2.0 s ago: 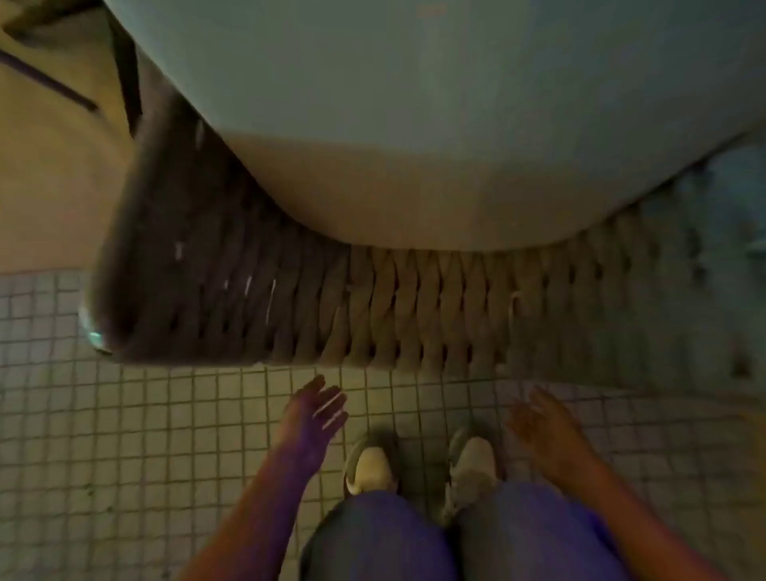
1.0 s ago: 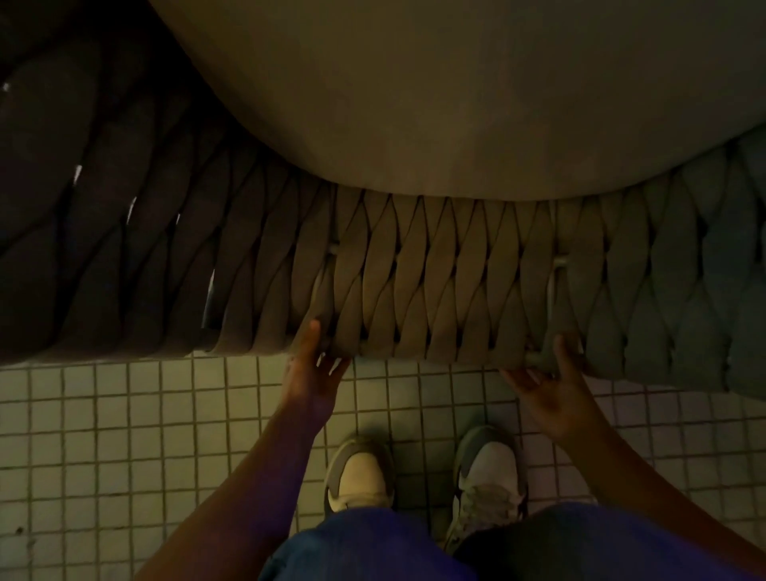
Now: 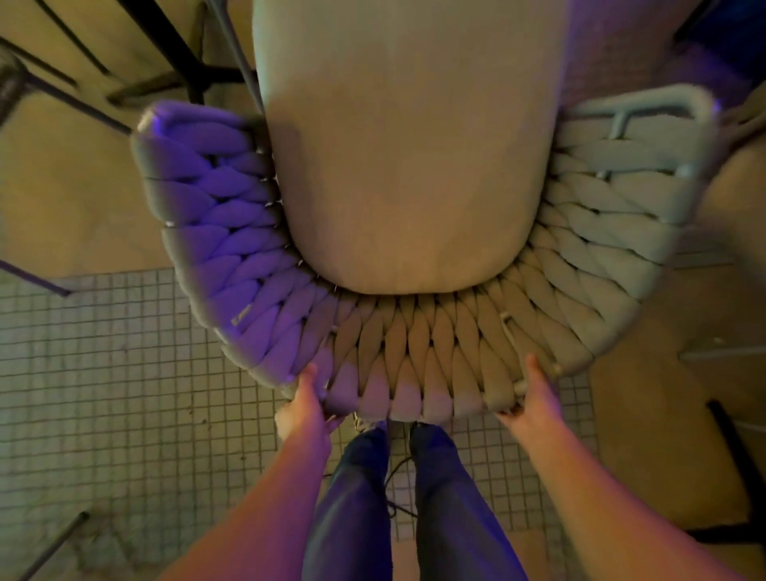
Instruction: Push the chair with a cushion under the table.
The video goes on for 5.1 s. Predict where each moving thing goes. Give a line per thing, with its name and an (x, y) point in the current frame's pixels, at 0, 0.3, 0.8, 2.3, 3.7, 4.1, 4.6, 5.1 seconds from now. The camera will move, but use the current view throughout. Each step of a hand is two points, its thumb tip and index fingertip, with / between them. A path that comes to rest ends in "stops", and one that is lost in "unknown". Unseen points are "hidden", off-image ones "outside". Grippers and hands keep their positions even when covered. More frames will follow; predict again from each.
gray woven chair with cushion: (409, 228) (408, 192) (403, 127) (416, 43) (286, 45) (264, 35) (286, 4) outside
left hand: (318, 367)/(322, 391) (304, 312)/(298, 341) (303, 220)/(301, 235) (230, 60)/(185, 51) (163, 196)/(145, 224) (153, 211)/(138, 235) (176, 185)/(163, 208) (189, 189)/(174, 211)
right hand: (527, 357)/(532, 366) (540, 306)/(546, 327) (537, 204)/(543, 234) (591, 28)/(629, 7) outside outside outside outside

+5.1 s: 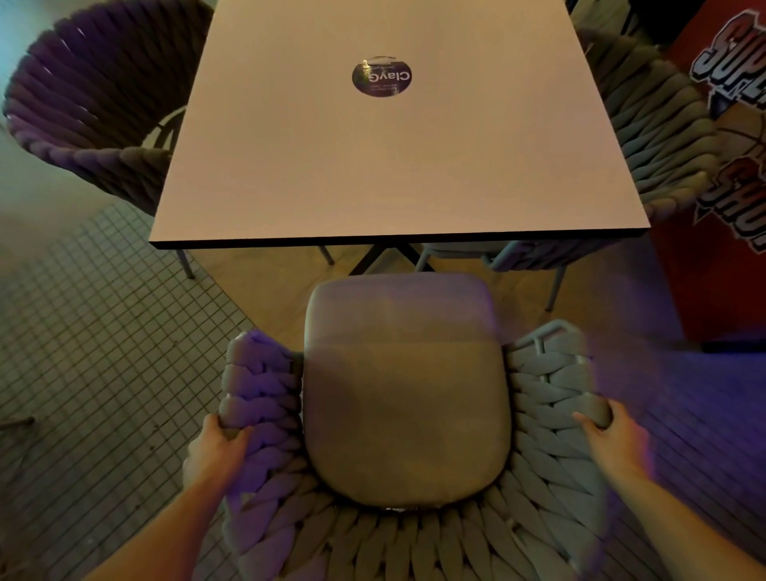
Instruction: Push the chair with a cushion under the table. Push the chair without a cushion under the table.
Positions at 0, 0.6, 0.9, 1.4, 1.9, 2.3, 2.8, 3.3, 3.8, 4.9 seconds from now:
gray woven chair with cushion: (407, 431) (410, 433) (410, 430) (412, 431) (411, 430) (399, 432) (283, 333) stops
left hand: (251, 428)/(228, 433) (253, 429)/(229, 435) (255, 427)/(231, 431) (256, 426)/(231, 431) (257, 424)/(233, 429) (251, 412)/(236, 421) (28, 401)/(42, 400) outside outside outside
right hand: (573, 414)/(596, 407) (576, 417)/(598, 410) (577, 412)/(599, 404) (577, 412)/(598, 404) (576, 411)/(597, 402) (555, 416)/(591, 400) (212, 354)/(234, 342) (31, 274)/(73, 278) outside/(4, 169) (88, 65)/(113, 92)

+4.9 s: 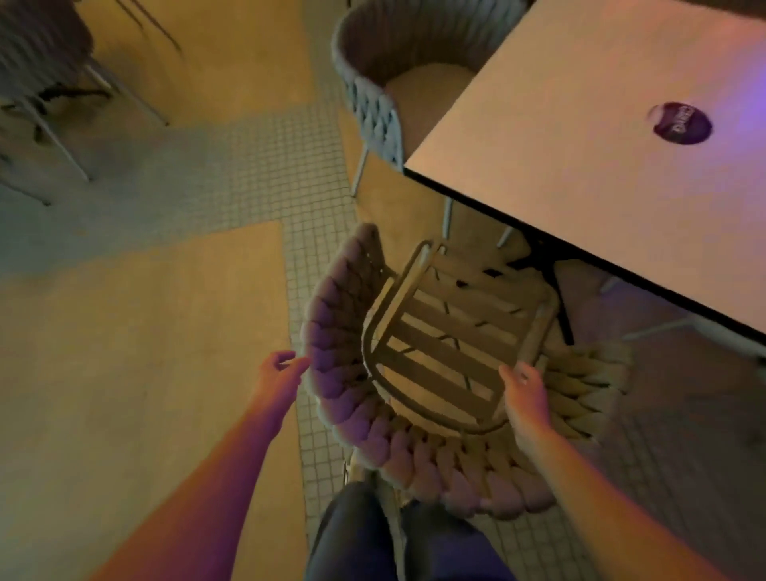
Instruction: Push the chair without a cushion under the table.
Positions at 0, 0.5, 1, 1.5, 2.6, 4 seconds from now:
woven chair with bare slatted seat: (443, 365) (428, 355) (436, 361) (485, 385) (512, 396) (514, 396)
left hand: (310, 356)/(300, 356) (339, 291)/(331, 283) (350, 276)/(338, 272) (381, 303)/(368, 301) (410, 305)/(393, 302) (407, 312)/(388, 307)
right hand: (504, 363)/(517, 362) (572, 422)/(610, 417) (588, 431)/(605, 436) (646, 483)/(660, 487) (675, 499)/(698, 508) (678, 504)/(693, 510)

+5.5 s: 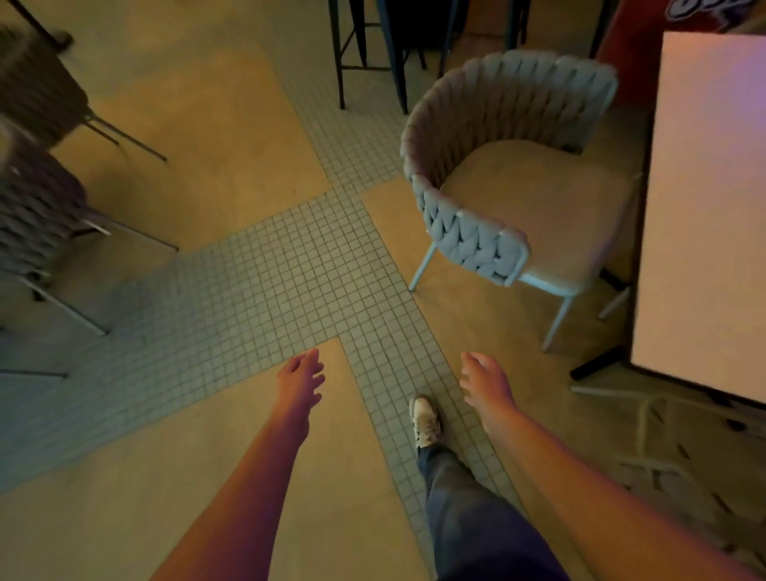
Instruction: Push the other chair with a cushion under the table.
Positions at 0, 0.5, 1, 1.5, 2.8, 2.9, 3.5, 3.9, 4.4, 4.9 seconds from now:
gray woven chair with cushion: (524, 198) (524, 198) (524, 198) (508, 175) (486, 191) (484, 197) (487, 211) (480, 220) (475, 227) (476, 227)
left hand: (316, 350)/(320, 357) (280, 204)/(280, 206) (340, 71)/(341, 74) (443, 62)/(462, 66) (411, 120)/(418, 135) (407, 128)/(413, 140) (400, 145)/(417, 164) (544, 89)/(551, 87) (537, 100)/(547, 98) (537, 100)/(546, 98)
right hand: (464, 354)/(462, 354) (385, 211)/(391, 211) (413, 111)/(429, 113) (442, 104)/(458, 116) (400, 136)/(422, 145) (399, 143)/(418, 150) (400, 151)/(416, 165) (482, 225)/(499, 244) (468, 268)/(477, 296) (468, 267)/(479, 294)

